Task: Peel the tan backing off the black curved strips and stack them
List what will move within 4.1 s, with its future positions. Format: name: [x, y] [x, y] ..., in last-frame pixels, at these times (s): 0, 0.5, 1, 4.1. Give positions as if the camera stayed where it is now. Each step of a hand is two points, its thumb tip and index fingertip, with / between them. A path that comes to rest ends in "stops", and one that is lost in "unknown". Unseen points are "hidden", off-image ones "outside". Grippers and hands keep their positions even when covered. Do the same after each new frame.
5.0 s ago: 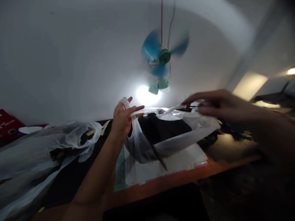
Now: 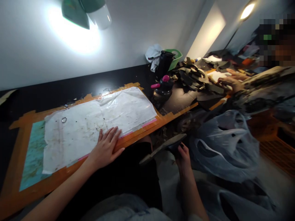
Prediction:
single black curved strip: [165, 147] [159, 148] [175, 148] hidden
right hand: [177, 145]/[175, 141] [172, 145]/[172, 141] [188, 154]/[187, 154] [220, 139]/[220, 141]

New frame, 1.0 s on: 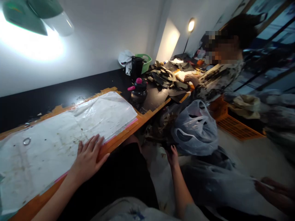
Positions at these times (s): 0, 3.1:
right hand: [171, 144]/[170, 144] [191, 125]/[191, 126]

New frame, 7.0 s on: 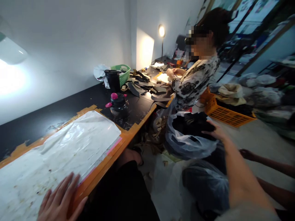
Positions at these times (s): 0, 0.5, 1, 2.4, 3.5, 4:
bundle of black curved strips: [194, 124] [223, 118] [240, 107] outside outside outside
left hand: [80, 197]/[77, 176] [81, 196]/[78, 175] [83, 194]/[79, 174] [72, 207]/[72, 188] outside outside
right hand: [203, 130]/[205, 121] [214, 126]/[223, 119] [224, 112]/[239, 105] [9, 141]/outside [3, 156]/[24, 133] [7, 140]/[24, 134]

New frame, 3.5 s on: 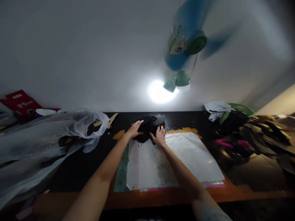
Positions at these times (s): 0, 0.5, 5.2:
bundle of black curved strips: [147, 128] [149, 129] [145, 137]
dark bottle with pink cap: [235, 150] [235, 150] [108, 135]
tall black cup: [232, 123] [232, 123] [236, 118]
left hand: [142, 133]/[143, 121] [140, 113]/[141, 111] [114, 142]/[110, 138]
right hand: [150, 132]/[158, 125] [168, 132]/[168, 131] [220, 119]/[244, 122]

